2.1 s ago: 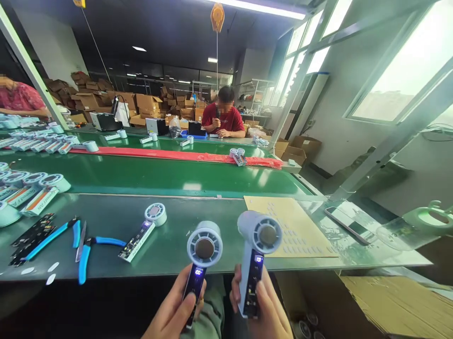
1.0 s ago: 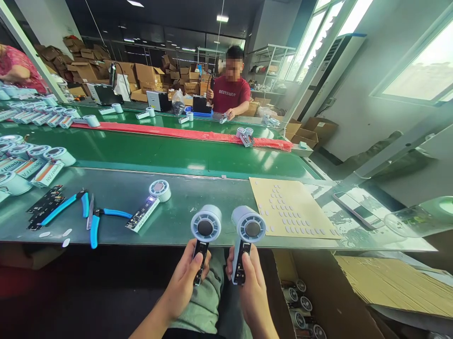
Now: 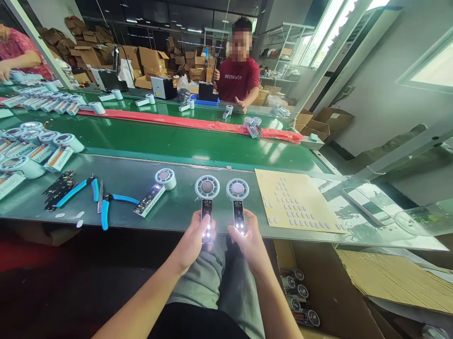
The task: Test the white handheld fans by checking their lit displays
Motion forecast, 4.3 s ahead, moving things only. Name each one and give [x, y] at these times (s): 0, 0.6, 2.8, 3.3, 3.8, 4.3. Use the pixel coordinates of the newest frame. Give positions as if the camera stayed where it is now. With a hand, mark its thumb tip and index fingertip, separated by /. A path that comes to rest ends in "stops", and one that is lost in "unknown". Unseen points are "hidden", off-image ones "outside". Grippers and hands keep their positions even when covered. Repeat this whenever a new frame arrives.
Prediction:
white handheld fan: [207, 202] [214, 195] [232, 125] stops
white handheld fan: [238, 203] [229, 190] [240, 126] stops
white handheld fan: [156, 191] [156, 191] [160, 196] [190, 233] [200, 243] [205, 236]
left hand: [210, 215]/[211, 221] [186, 207]/[187, 200] [159, 214]/[157, 201] [187, 266]/[186, 240] [189, 272]/[193, 247] [183, 199]/[187, 194]
right hand: [231, 224]/[239, 212] [227, 207]/[232, 199] [162, 214]/[165, 212] [186, 248]/[187, 236] [198, 257]/[200, 242] [204, 249]/[198, 252]

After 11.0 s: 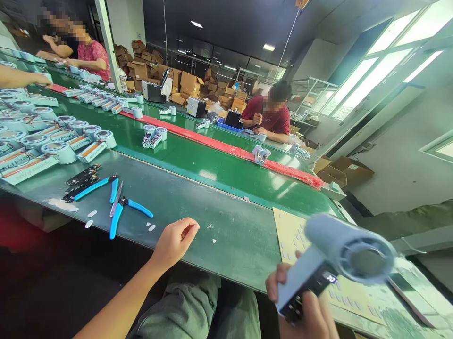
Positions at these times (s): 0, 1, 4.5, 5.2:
white handheld fan: [329, 264] [284, 255] [255, 151] [255, 151]
white handheld fan: [149, 135] [149, 135] [206, 189] [222, 276]
white handheld fan: [159, 137] [159, 137] [219, 204] [253, 286]
left hand: [197, 226]/[196, 233] [198, 227]/[197, 232] [187, 214]/[188, 205] [199, 283]/[194, 261]
right hand: [308, 282]/[293, 258] [280, 266]/[265, 253] [209, 290]/[201, 278] [225, 299]/[221, 281]

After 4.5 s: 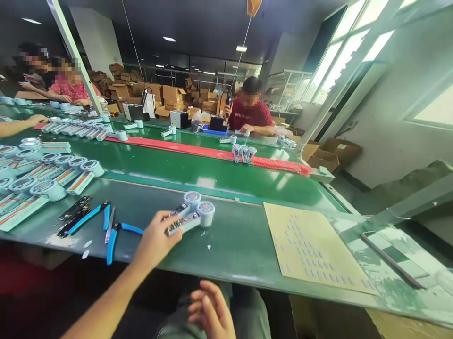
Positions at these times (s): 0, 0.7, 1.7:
white handheld fan: [184, 206] [196, 281] [198, 286]
white handheld fan: [195, 218] [223, 285] [227, 298]
left hand: [178, 229]/[179, 220] [194, 294]/[190, 273] [193, 298]/[197, 294]
right hand: [204, 299]/[199, 288] [220, 305]/[218, 288] [223, 311]/[223, 303]

